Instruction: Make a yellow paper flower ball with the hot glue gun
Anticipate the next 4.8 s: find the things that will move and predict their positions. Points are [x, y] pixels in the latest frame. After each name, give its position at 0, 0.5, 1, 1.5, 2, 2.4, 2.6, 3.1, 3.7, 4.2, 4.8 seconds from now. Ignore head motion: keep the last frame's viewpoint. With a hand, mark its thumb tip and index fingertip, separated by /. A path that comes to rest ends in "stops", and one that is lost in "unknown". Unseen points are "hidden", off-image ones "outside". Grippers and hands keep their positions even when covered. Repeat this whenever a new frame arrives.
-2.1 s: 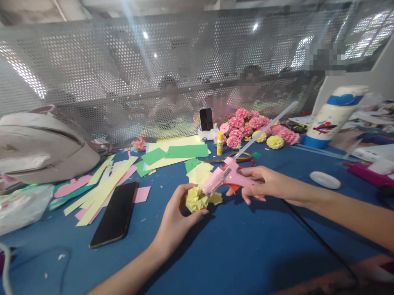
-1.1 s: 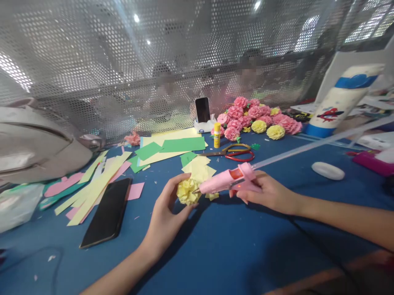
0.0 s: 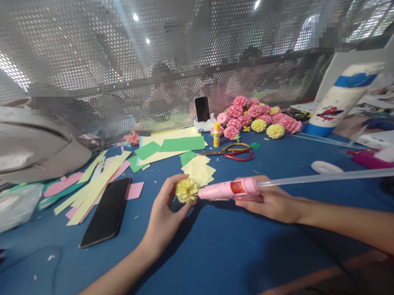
yellow paper flower ball: [187, 190] [186, 190] [186, 190] [189, 193] [191, 194] [191, 194] [191, 194] [192, 194] [194, 193] [196, 193] [198, 192]
pink hot glue gun: [232, 189] [234, 187] [235, 185] [232, 186] [231, 186] [233, 184] [235, 184] [236, 181] [235, 187] [237, 186] [241, 184]
left hand: [195, 198]/[189, 179] [194, 198]/[188, 179] [194, 198]/[188, 179] [197, 202]/[192, 181] [198, 203]/[194, 182] [199, 203]/[195, 181] [199, 202]/[194, 181] [200, 202]/[195, 180] stops
right hand: [235, 203]/[232, 200] [236, 201]/[231, 197] [238, 200]/[234, 198] [236, 201]/[228, 194] [235, 199]/[233, 195] [237, 197]/[230, 191] [238, 197]/[233, 193] [238, 196]/[233, 191] [239, 200]/[237, 195] [241, 198]/[240, 195] [244, 200]/[240, 196]

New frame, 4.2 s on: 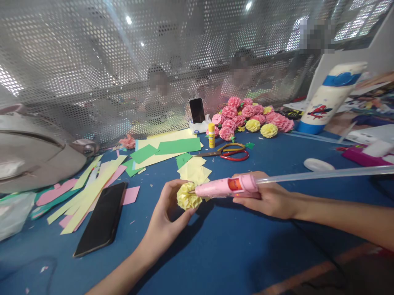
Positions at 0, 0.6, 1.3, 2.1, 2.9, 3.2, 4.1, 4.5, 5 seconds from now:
pink hot glue gun: [229, 187] [232, 185] [229, 188] [230, 190] [230, 188] [230, 187] [231, 179] stops
right hand: [232, 200]/[232, 196] [235, 201]/[232, 197] [234, 202]/[233, 199] [235, 203]/[237, 200] [234, 202]/[236, 200] [234, 200]/[231, 197] [234, 195]/[226, 189] stops

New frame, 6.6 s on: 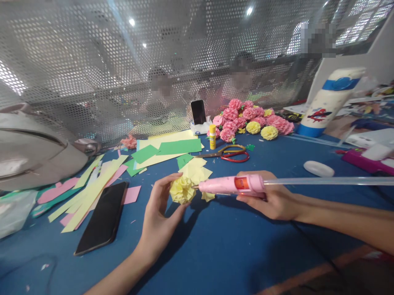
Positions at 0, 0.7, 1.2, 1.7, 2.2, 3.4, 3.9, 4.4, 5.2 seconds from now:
yellow paper flower ball: [183, 190] [190, 194] [191, 196] [194, 198] [188, 194] [171, 183] stops
pink hot glue gun: [235, 185] [235, 190] [235, 189] [236, 185] [235, 192] [230, 154] [230, 160] [229, 170] [227, 167]
left hand: [188, 200]/[179, 180] [194, 205]/[187, 183] [196, 206]/[189, 183] [197, 208]/[192, 185] [193, 204]/[185, 182] [175, 189]/[166, 171] [173, 189]/[164, 173] stops
right hand: [237, 193]/[243, 197] [239, 201]/[241, 202] [238, 203]/[235, 202] [239, 200]/[232, 196] [239, 205]/[233, 202] [233, 159]/[233, 173] [231, 167]/[241, 176] [231, 165]/[249, 178] [206, 202]/[200, 202]

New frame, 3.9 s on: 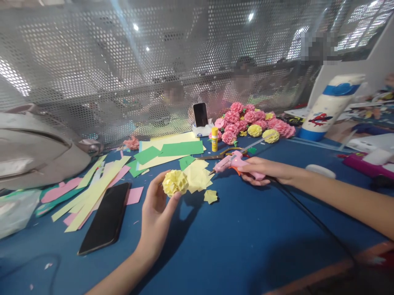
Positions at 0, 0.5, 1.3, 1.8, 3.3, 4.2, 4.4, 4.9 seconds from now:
yellow paper flower ball: [175, 184] [176, 185] [176, 184] [179, 183] [184, 185] stops
pink hot glue gun: [234, 162] [232, 173] [232, 168] stops
small folded yellow paper floret: [211, 197] [211, 197] [209, 200] [209, 208] [209, 204] [212, 199] [213, 202] [212, 203]
left hand: [179, 190]/[170, 174] [179, 190]/[172, 176] [179, 188]/[172, 174] [181, 188]/[175, 175] [188, 193]/[180, 177] stops
right hand: [235, 169]/[244, 179] [235, 167]/[252, 181] [210, 203]/[204, 203] [212, 201]/[205, 209] [212, 205]/[207, 207] [214, 197]/[213, 200] [214, 198]/[213, 201] [217, 201]/[209, 203]

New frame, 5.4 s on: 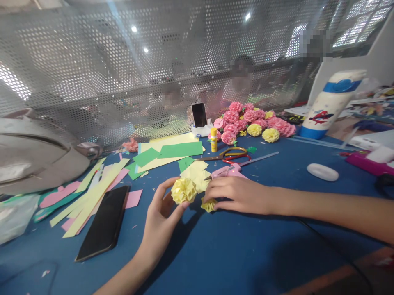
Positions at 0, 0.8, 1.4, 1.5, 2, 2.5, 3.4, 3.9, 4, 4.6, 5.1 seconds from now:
yellow paper flower ball: [183, 191] [184, 191] [184, 191] [183, 192] [186, 193] [193, 199] [195, 200] [195, 203] [196, 204] [198, 206] [199, 208]
small folded yellow paper floret: [209, 205] [209, 207] [208, 209] [209, 210] [211, 197] [203, 195] [201, 196] [200, 199] [200, 200] [203, 202] [203, 204]
left hand: [188, 198]/[180, 181] [188, 199]/[180, 182] [188, 199]/[180, 182] [188, 199]/[180, 182] [191, 201]/[183, 183] [200, 209]/[191, 188] [201, 213]/[192, 188] [202, 215]/[193, 189] [203, 217]/[193, 190] [205, 221]/[196, 192] [206, 222]/[198, 192]
right hand: [212, 209]/[205, 209] [214, 205]/[205, 204] [212, 205]/[205, 208] [212, 205]/[207, 208] [216, 195]/[211, 199] [211, 194]/[208, 194] [213, 199]/[212, 202] [213, 200]/[212, 203] [214, 200]/[213, 205] [215, 203]/[214, 208] [216, 204]/[214, 211]

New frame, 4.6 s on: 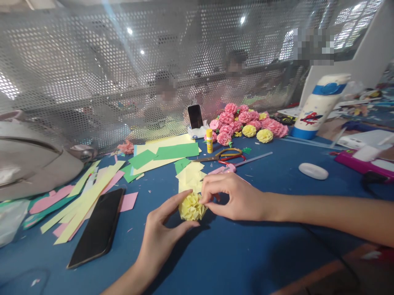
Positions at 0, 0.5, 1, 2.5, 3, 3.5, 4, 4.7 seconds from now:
yellow paper flower ball: [192, 207] [193, 209] [191, 204] [203, 222] [192, 213] [180, 200] [177, 201] [164, 199]
left hand: [199, 222]/[190, 193] [200, 223]/[193, 194] [196, 218]/[188, 189] [207, 243]/[204, 204] [197, 227]/[192, 194] [170, 203]/[174, 183] [170, 206]/[176, 189] [157, 193]/[165, 177]
right hand: [209, 204]/[207, 209] [209, 205]/[206, 212] [204, 206]/[188, 186] [200, 220]/[186, 215] [207, 188]/[184, 207] [202, 201]/[187, 214] [202, 212]/[188, 212] [198, 220]/[188, 216]

